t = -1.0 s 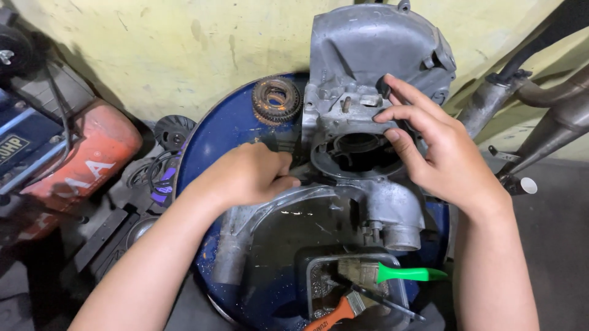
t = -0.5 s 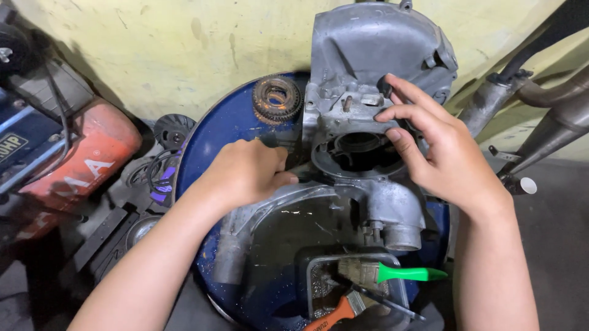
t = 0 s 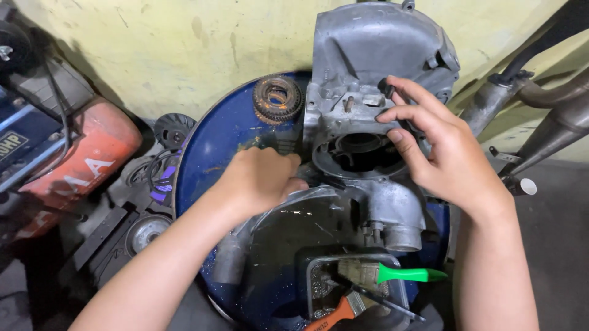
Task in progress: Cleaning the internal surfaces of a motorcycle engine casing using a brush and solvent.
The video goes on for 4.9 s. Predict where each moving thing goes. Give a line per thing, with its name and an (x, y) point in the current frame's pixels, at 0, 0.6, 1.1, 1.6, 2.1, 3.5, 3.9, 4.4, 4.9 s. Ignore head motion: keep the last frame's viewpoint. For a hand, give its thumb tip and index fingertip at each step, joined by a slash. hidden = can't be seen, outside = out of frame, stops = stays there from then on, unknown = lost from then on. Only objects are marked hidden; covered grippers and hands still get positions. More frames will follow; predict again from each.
small black scrub brush: (306, 172) (327, 184) (334, 185) (334, 186) (343, 186) (344, 186) (335, 185) (345, 186) (335, 184)
left hand: (304, 183)/(286, 174) (321, 195)/(308, 185) (327, 198)/(307, 196) (324, 199)/(307, 196) (331, 200)/(314, 194) (330, 202)/(317, 194) (292, 208)/(309, 192) (328, 200)/(320, 192) (281, 205)/(310, 193)

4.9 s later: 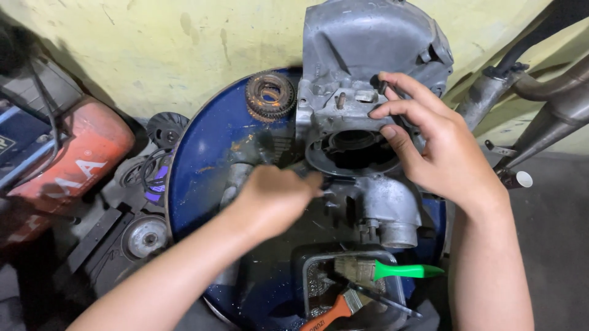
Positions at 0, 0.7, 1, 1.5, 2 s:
small black scrub brush: (329, 182) (308, 174) (338, 185) (335, 184) (329, 182)
left hand: (275, 204)/(304, 191) (303, 185)/(290, 175) (325, 196)/(313, 190) (317, 201)/(309, 193) (312, 200)/(303, 187)

